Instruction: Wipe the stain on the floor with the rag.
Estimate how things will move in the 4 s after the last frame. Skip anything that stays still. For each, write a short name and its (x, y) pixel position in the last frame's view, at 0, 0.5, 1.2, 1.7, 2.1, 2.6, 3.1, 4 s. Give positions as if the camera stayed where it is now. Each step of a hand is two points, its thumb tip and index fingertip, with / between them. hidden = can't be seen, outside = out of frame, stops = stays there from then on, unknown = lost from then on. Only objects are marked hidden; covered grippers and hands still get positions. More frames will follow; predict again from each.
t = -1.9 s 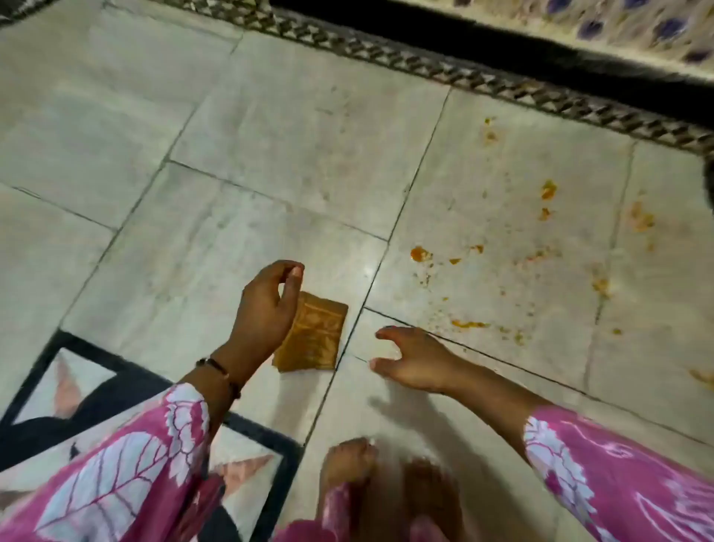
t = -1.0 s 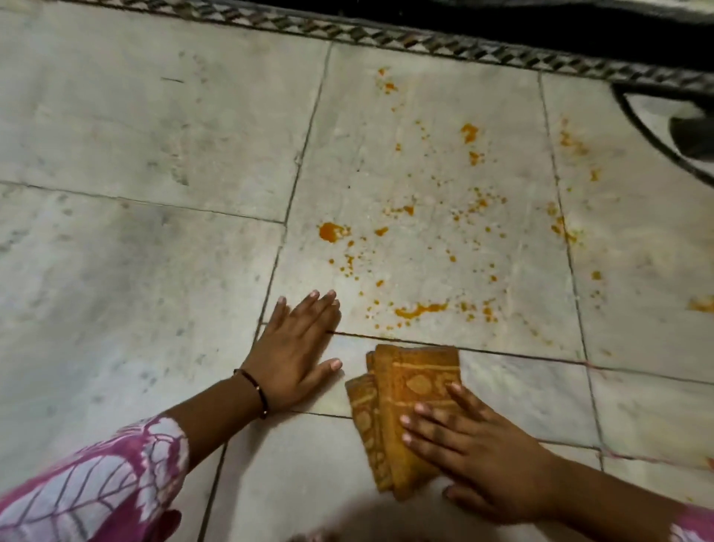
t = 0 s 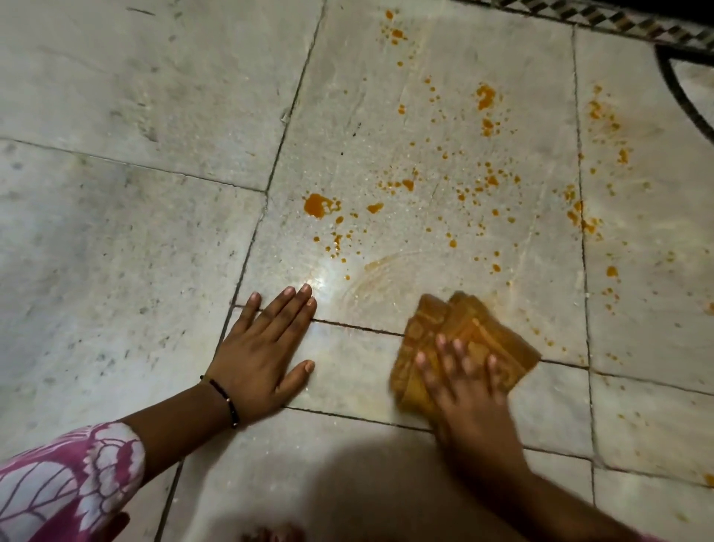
folded mustard-yellow rag: (460, 358) (440, 386) (394, 325) (397, 322) (379, 357) (415, 376) (379, 390) (429, 385)
right hand: (429, 405)/(422, 349) (429, 434)/(418, 375) (412, 365)/(388, 313) (429, 360)/(393, 312) (411, 393)/(368, 345) (350, 418)/(367, 340) (346, 456)/(325, 382) (367, 427)/(376, 355)

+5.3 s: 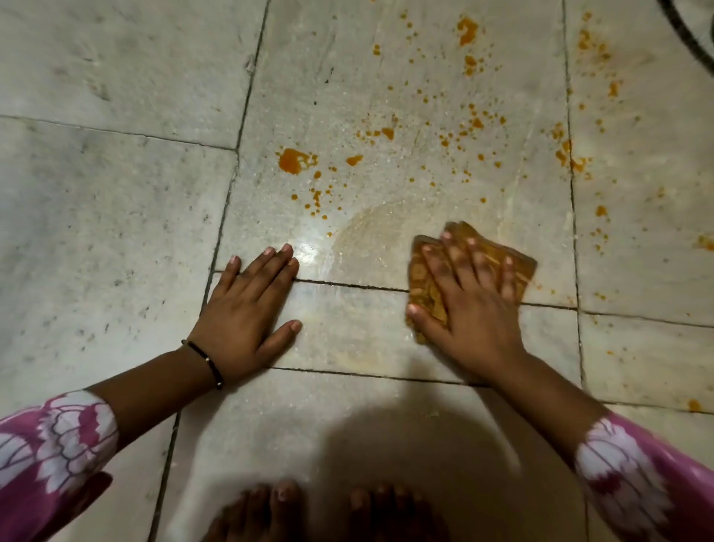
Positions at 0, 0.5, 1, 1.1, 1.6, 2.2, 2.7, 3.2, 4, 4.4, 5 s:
folded mustard-yellow rag: (466, 284) (443, 268) (420, 250) (452, 252) (459, 243) (464, 270) (485, 276) (508, 270) (388, 277) (409, 298) (459, 357)
left hand: (297, 317)/(293, 261) (298, 318)/(292, 262) (298, 317)/(292, 261) (298, 318)/(294, 262) (298, 318)/(292, 262) (297, 316)/(292, 262) (298, 318)/(294, 262) (297, 318)/(294, 261) (313, 328)/(315, 271) stops
right hand: (410, 305)/(428, 247) (395, 284)/(402, 235) (366, 282)/(373, 217) (391, 279)/(410, 215) (402, 260)/(419, 203) (401, 290)/(425, 232) (426, 289)/(447, 232) (453, 284)/(469, 229) (343, 308)/(337, 250) (357, 332)/(355, 272) (412, 388)/(408, 329)

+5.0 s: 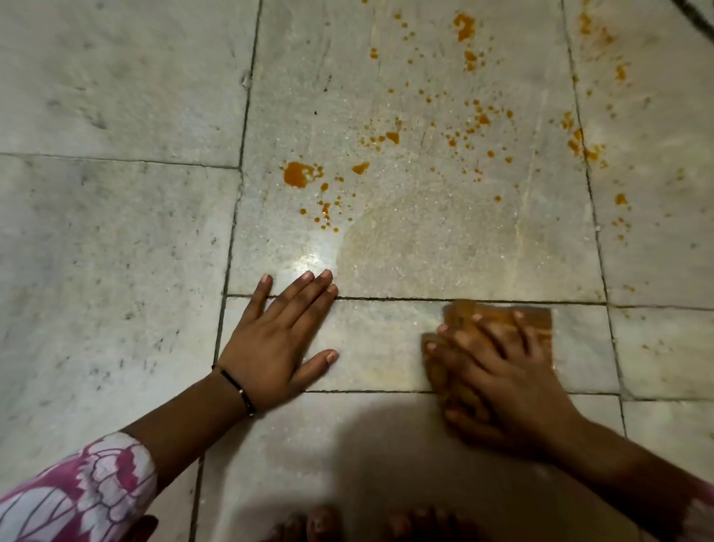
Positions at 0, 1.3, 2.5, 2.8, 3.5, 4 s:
folded mustard-yellow rag: (489, 367) (469, 316) (433, 285) (454, 367) (650, 398) (573, 304)
left hand: (334, 346)/(330, 288) (331, 344)/(329, 284) (326, 346)/(314, 283) (328, 347)/(316, 284) (462, 321)/(496, 264) (522, 294)/(517, 236)
right hand: (441, 403)/(432, 340) (439, 354)/(414, 299) (386, 326)/(373, 271) (416, 418)/(394, 356) (607, 425)/(593, 359) (508, 312)/(522, 265)

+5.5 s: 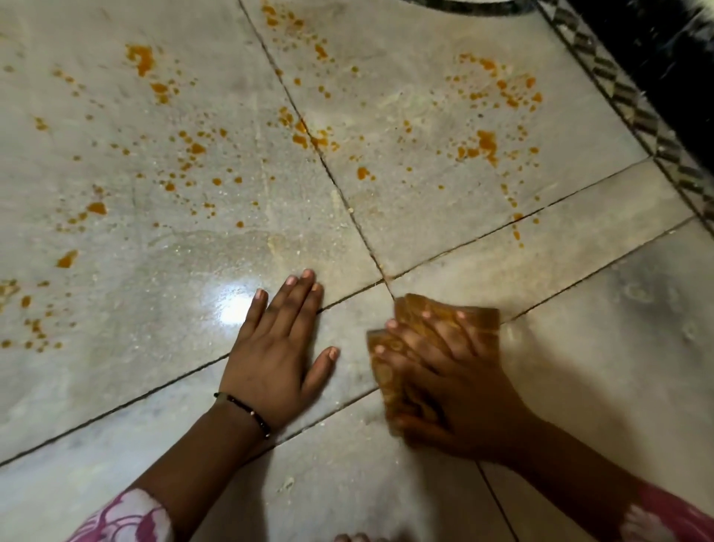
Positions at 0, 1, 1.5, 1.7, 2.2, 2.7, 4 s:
folded mustard-yellow rag: (433, 363) (416, 253) (457, 226) (392, 289) (445, 270) (471, 268) (515, 270)
right hand: (393, 414)/(383, 347) (357, 262)/(373, 210) (401, 232)/(415, 187) (343, 320)/(339, 266) (386, 277)/(404, 232) (415, 244)/(432, 204) (469, 235)/(498, 203)

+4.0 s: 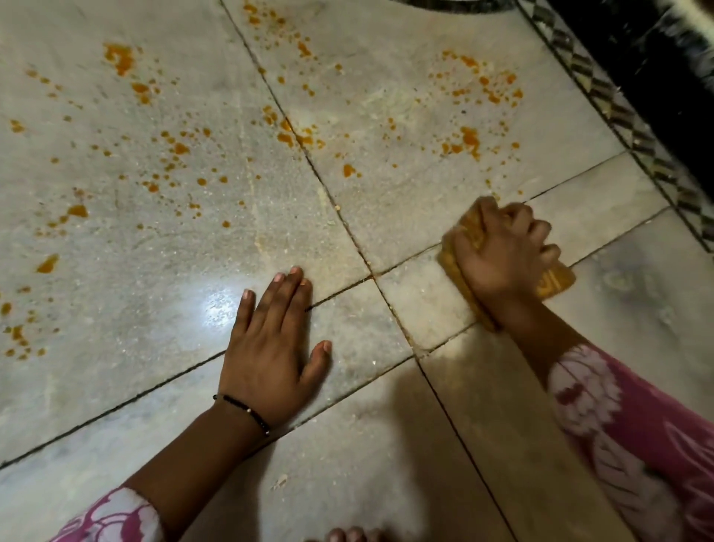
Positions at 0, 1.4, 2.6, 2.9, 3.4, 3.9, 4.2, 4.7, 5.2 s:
folded mustard-yellow rag: (502, 263) (461, 258) (410, 256) (233, 314) (206, 329) (73, 353) outside (75, 353) (148, 233)
left hand: (324, 339)/(305, 284) (381, 287)/(362, 237) (330, 316)/(324, 271) (73, 351)/(109, 276) outside outside outside outside outside
right hand: (457, 229)/(484, 197) (416, 274)/(417, 223) (361, 277)/(357, 236) (174, 374)/(136, 300) (238, 369)/(219, 294) (108, 410)/(77, 356) outside (85, 422)/(59, 366) (130, 290)/(154, 240)

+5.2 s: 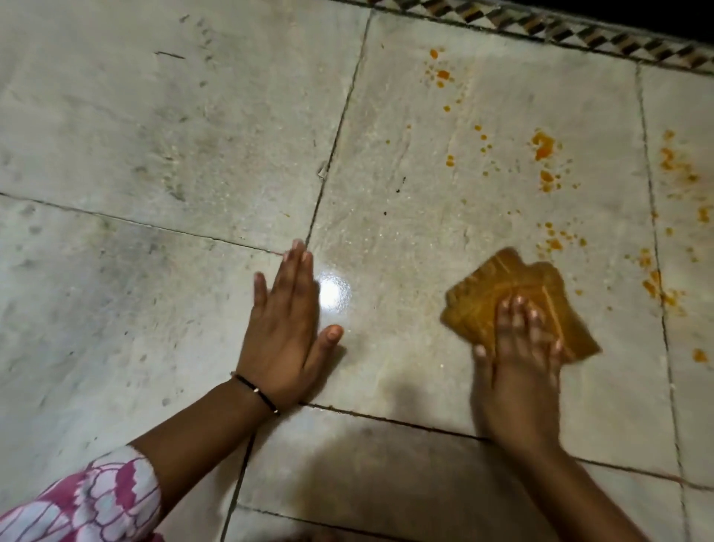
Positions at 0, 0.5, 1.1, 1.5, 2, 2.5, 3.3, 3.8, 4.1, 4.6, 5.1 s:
folded mustard-yellow rag: (519, 310) (488, 218) (461, 223) (537, 336) (547, 380) (527, 352) (580, 360) (488, 348) (547, 352) (616, 274) (553, 237)
left hand: (343, 313)/(312, 251) (380, 304)/(350, 238) (340, 308)/(331, 260) (339, 308)/(330, 258) (413, 329)/(404, 270) (415, 330)/(406, 269) (412, 328)/(406, 269) (412, 329)/(408, 268) (411, 328)/(405, 269) (405, 318)/(402, 266) (402, 320)/(401, 268)
right hand: (480, 345)/(503, 308) (462, 252)/(479, 208) (433, 261)/(456, 212) (479, 348)/(533, 312) (502, 419)/(522, 363) (486, 390)/(492, 336) (535, 389)/(557, 344) (479, 392)/(467, 340) (511, 390)/(517, 337) (581, 304)/(598, 261) (540, 268)/(536, 219)

